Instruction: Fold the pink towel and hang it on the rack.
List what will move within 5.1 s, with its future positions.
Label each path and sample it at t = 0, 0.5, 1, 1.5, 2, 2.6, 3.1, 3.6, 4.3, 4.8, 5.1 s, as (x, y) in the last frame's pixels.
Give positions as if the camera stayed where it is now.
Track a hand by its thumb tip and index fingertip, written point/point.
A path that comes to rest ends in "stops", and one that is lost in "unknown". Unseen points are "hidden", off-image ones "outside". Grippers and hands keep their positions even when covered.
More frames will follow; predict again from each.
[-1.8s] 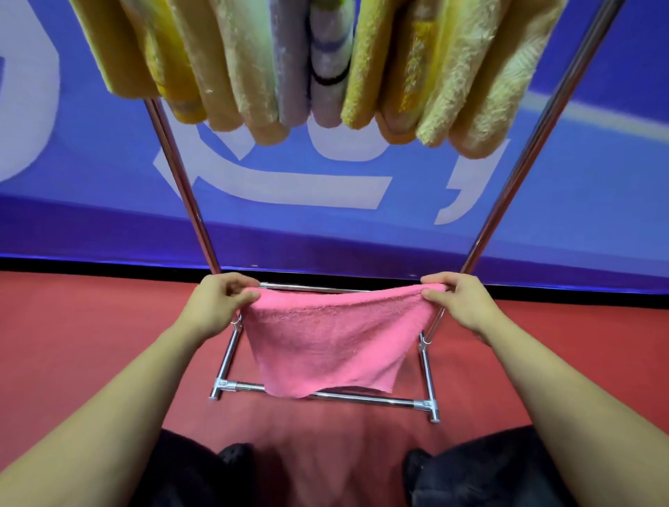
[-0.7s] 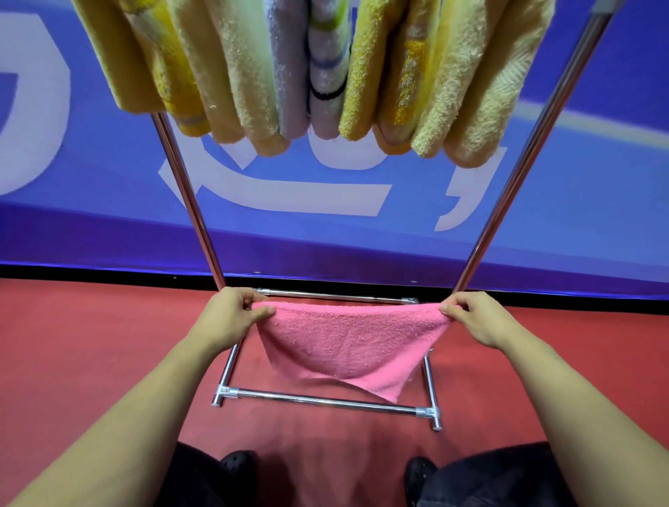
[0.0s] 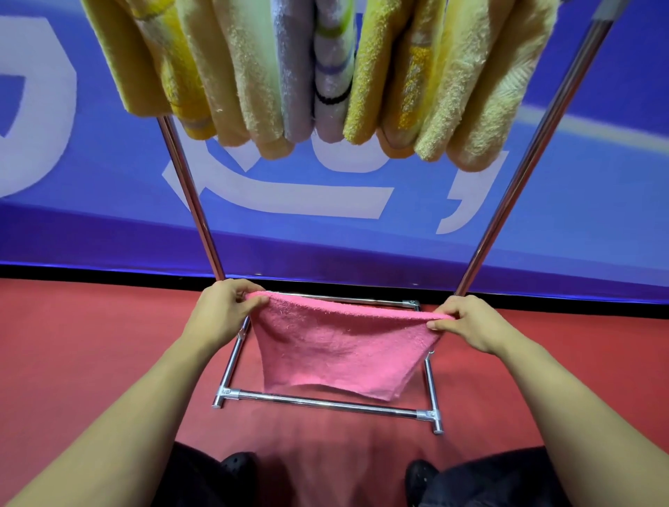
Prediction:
pink towel: (343, 343) (348, 333) (346, 320) (343, 330) (336, 339) (341, 338) (361, 317) (362, 313) (348, 313) (370, 325) (364, 330)
left hand: (265, 296)/(265, 295) (263, 291)/(253, 300) (255, 271)/(262, 272) (274, 272)/(274, 274) (336, 283)/(341, 280) (326, 274)/(351, 273) (323, 296)/(324, 276) (333, 317)/(331, 310) (330, 293)/(318, 277) (346, 323)/(367, 297) (346, 340)/(367, 311)
right hand: (429, 330)/(431, 329) (440, 303)/(443, 309) (453, 282)/(442, 280) (414, 273)/(414, 275) (353, 277)/(349, 278) (345, 281)/(349, 273) (378, 257)/(376, 261) (388, 255)/(385, 256) (400, 259)/(395, 261) (401, 262)/(397, 264) (389, 269)/(385, 271)

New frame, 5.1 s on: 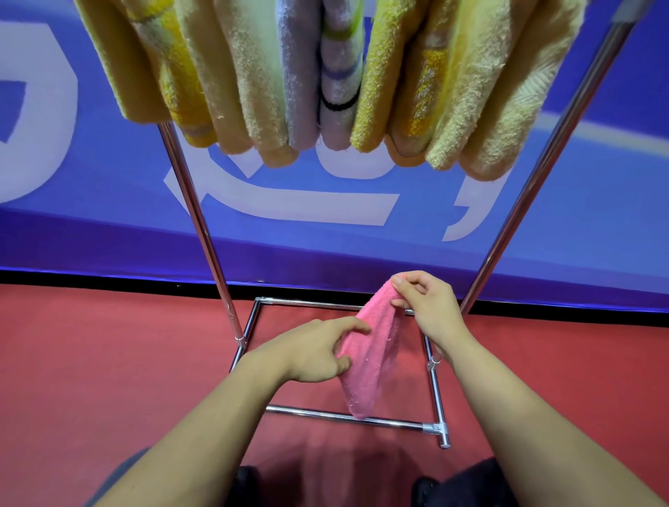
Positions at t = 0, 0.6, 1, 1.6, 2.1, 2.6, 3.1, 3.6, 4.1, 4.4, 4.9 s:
pink towel: (370, 345) (342, 358) (335, 361) (338, 363) (352, 347) (335, 348) (344, 338) (347, 337) (340, 337) (347, 321) (378, 240)
left hand: (351, 355)/(373, 324) (334, 328)/(339, 303) (328, 329)/(341, 319) (312, 324)/(338, 320) (342, 302)/(329, 301) (339, 290)/(323, 293) (342, 295)/(327, 255) (356, 291)/(355, 274) (355, 279)/(354, 270) (364, 246)/(363, 236) (411, 116)/(400, 94)
right hand: (396, 280)/(392, 282) (357, 312)/(352, 305) (342, 325)/(339, 319) (340, 333)/(342, 316) (363, 294)/(364, 289) (351, 305)/(356, 290) (363, 286)/(360, 279) (366, 277)/(360, 267) (331, 318)/(334, 289) (331, 304)/(337, 292) (356, 315)/(363, 304)

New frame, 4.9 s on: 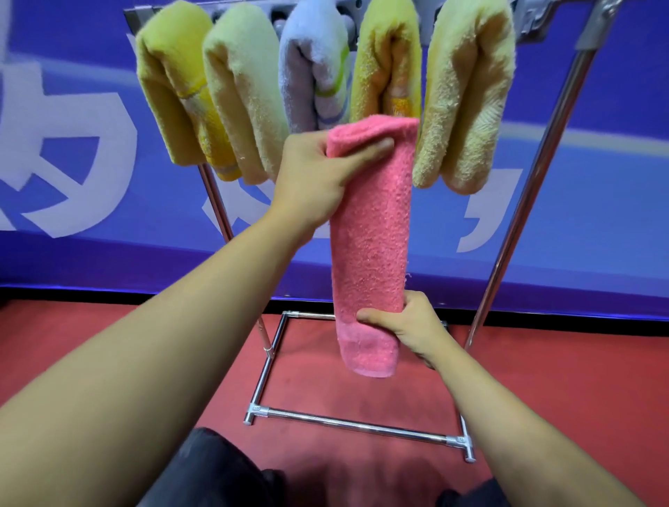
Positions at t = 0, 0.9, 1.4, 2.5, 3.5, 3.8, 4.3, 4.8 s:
pink towel: (370, 249) (391, 259) (370, 318) (379, 339) (358, 339) (359, 361) (381, 350) (361, 349)
left hand: (383, 149)/(375, 132) (414, 158)/(409, 151) (338, 232)/(327, 234) (379, 317)/(384, 308) (371, 321)/(368, 312) (379, 347)/(381, 333) (374, 384)/(380, 356) (370, 337)/(370, 327)
right hand: (358, 316)/(366, 307) (374, 298)/(381, 276) (372, 313)/(381, 241) (385, 286)/(383, 256) (381, 288)/(388, 269) (364, 313)/(370, 312) (387, 293)/(389, 294) (371, 295)/(376, 282)

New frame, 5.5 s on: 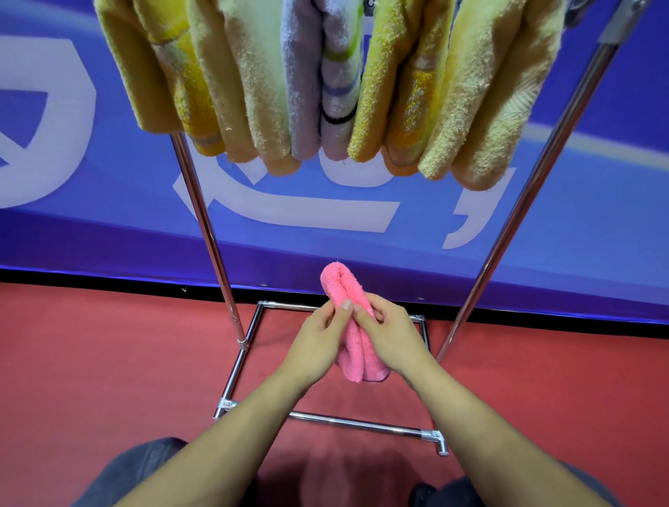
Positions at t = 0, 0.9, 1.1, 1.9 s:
pink towel: (353, 322) (563, 194) outside (611, 45)
left hand: (349, 302)/(367, 306) (522, 142)/(511, 166) (662, 2)/(655, 63) (565, 12)/(554, 28)
right hand: (352, 304)/(346, 298) (623, 151)/(607, 127) outside (665, 49)/(656, 20)

